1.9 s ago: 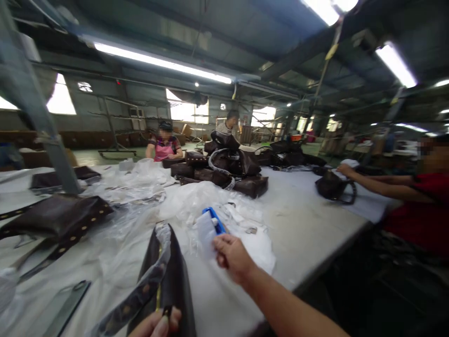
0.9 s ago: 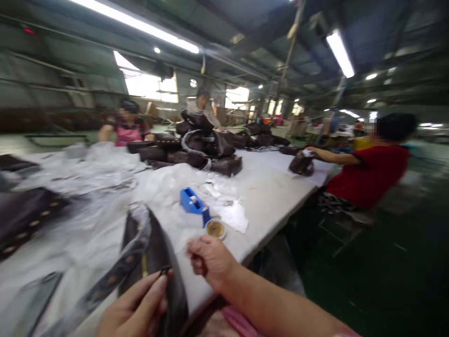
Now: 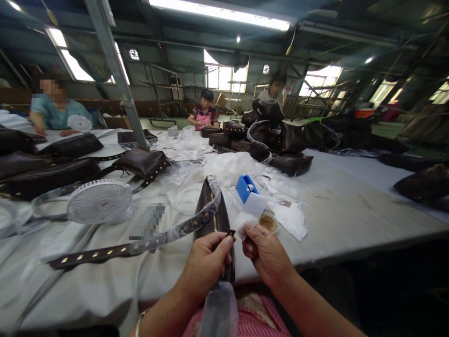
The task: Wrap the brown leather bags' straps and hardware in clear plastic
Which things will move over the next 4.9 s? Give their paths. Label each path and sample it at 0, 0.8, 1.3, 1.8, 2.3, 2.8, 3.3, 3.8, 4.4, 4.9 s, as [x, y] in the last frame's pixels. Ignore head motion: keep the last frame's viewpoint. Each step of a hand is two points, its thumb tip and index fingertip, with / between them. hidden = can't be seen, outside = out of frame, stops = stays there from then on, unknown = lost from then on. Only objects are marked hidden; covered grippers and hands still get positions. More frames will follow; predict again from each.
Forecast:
brown leather bag with gold zipper and studded straps: [214, 223] [211, 222] [210, 223] [210, 228] [210, 229] [209, 225] [207, 217] [206, 231] [209, 237] [202, 233]
small clear plastic sleeve: [251, 213] [249, 216] [245, 226] [240, 229] [232, 243] [213, 241] hidden hidden [204, 271] [195, 266]
left hand: [235, 237]/[235, 244] [235, 241]/[233, 255] [236, 243]/[233, 258] [220, 265]/[223, 269] [216, 264]/[219, 261] [206, 266]/[206, 274] [209, 273]/[231, 262] [194, 287]/[199, 282] [212, 279]/[199, 285] [209, 253]/[202, 260]
right hand: [247, 223]/[245, 236] [243, 229]/[244, 244] [235, 238]/[237, 250] [232, 242]/[233, 254] [220, 273]/[218, 280] [218, 270]/[215, 276] [213, 271]/[206, 273] [218, 304]/[200, 287] [218, 327]/outside [205, 267]/[201, 263]

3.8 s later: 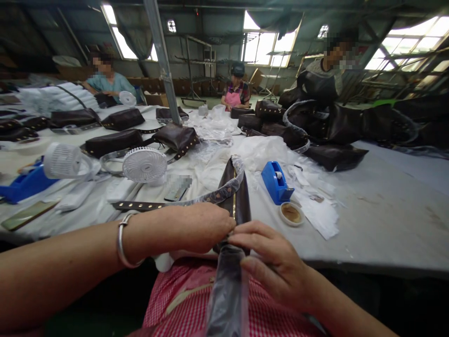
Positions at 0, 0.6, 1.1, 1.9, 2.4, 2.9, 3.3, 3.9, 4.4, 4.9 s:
brown leather bag with gold zipper and studded straps: [234, 201] [236, 207] [230, 202] [232, 202] [229, 203] [228, 203] [228, 204] [226, 204] [223, 207] [232, 202]
small clear plastic sleeve: hidden [228, 234] [221, 228] [260, 198] [271, 194] [274, 193] [276, 193] [261, 205] [235, 217] [232, 229]
left hand: [217, 245]/[222, 242] [235, 242]/[223, 244] [238, 218]/[228, 224] [243, 238]/[244, 244] [248, 233]/[240, 247] [243, 232]/[234, 247] [245, 235]/[237, 249] [244, 236]/[241, 249] [214, 221]/[219, 201] [225, 232]/[223, 243]
right hand: [242, 261]/[227, 244] [241, 279]/[237, 291] [229, 232]/[225, 228] [248, 212]/[252, 227] [266, 197]/[266, 207] [267, 198]/[266, 206] [267, 200]/[265, 211] [252, 218]/[257, 238] [232, 238]/[228, 248] [235, 239]/[233, 246]

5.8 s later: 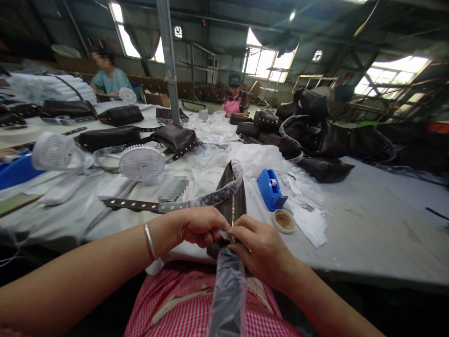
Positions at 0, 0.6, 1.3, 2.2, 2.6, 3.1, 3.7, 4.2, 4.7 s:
brown leather bag with gold zipper and studded straps: [232, 206] [232, 205] [234, 204] [242, 209] [243, 210] [240, 207] stops
small clear plastic sleeve: [224, 234] [233, 235] [233, 237] [238, 234] [241, 234] [243, 237] [244, 237] [247, 240] [246, 235]
piece of clear tape: hidden hidden hidden hidden [288, 201] [260, 211] [246, 234] [249, 238] [247, 234]
left hand: [235, 234]/[221, 232] [232, 239]/[219, 248] [236, 237]/[225, 242] [244, 231]/[228, 242] [244, 230]/[231, 244] [246, 236]/[236, 248] [241, 244]/[237, 250] [244, 240]/[236, 248] [245, 231]/[238, 242]
right hand: [233, 243]/[225, 239] [233, 237]/[235, 233] [245, 247]/[234, 238] unknown

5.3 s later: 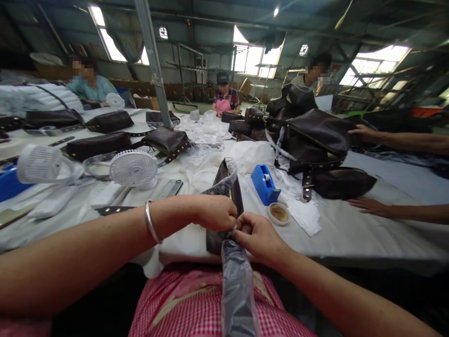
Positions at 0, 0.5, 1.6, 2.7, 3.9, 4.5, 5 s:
small clear plastic sleeve: [235, 226] [231, 224] [231, 220] [228, 218] [229, 227] [230, 227] [227, 224]
left hand: [230, 225]/[228, 233] [225, 228]/[226, 231] [226, 220]/[224, 224] [227, 222]/[234, 211] [224, 236]/[223, 241] [228, 226]/[224, 237] [230, 223]/[222, 229]
right hand: [233, 234]/[237, 233] [232, 230]/[234, 233] [234, 224]/[229, 222] [230, 222]/[229, 226] [228, 218]/[226, 222] [236, 224]/[233, 231] [243, 228]/[233, 226]

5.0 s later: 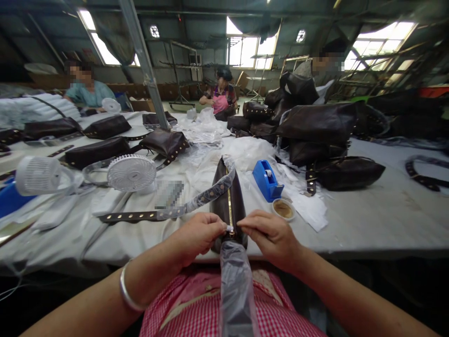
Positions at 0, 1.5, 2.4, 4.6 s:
brown leather bag with gold zipper and studded straps: [229, 201] [214, 212] [222, 215] [225, 211]
small clear plastic sleeve: [227, 228] [213, 217] stops
left hand: [230, 227]/[222, 234] [182, 187]/[178, 187] [177, 212]/[192, 202] [218, 163]/[213, 166]
right hand: [244, 232]/[233, 231] [235, 222]/[230, 225] [216, 158]/[213, 166] unknown

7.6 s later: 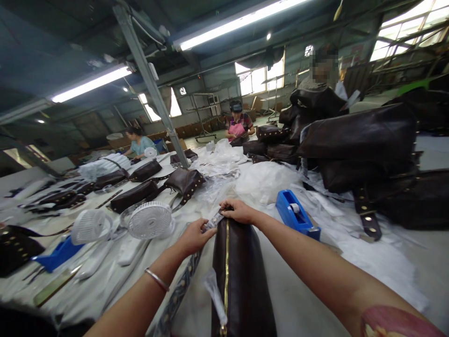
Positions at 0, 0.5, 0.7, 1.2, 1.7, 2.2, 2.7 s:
left hand: [215, 228]/[211, 224] [224, 220]/[219, 223] [225, 219]/[221, 221] [224, 219]/[220, 217] [224, 220]/[219, 218] [225, 223]/[221, 219] [211, 241]/[204, 247]

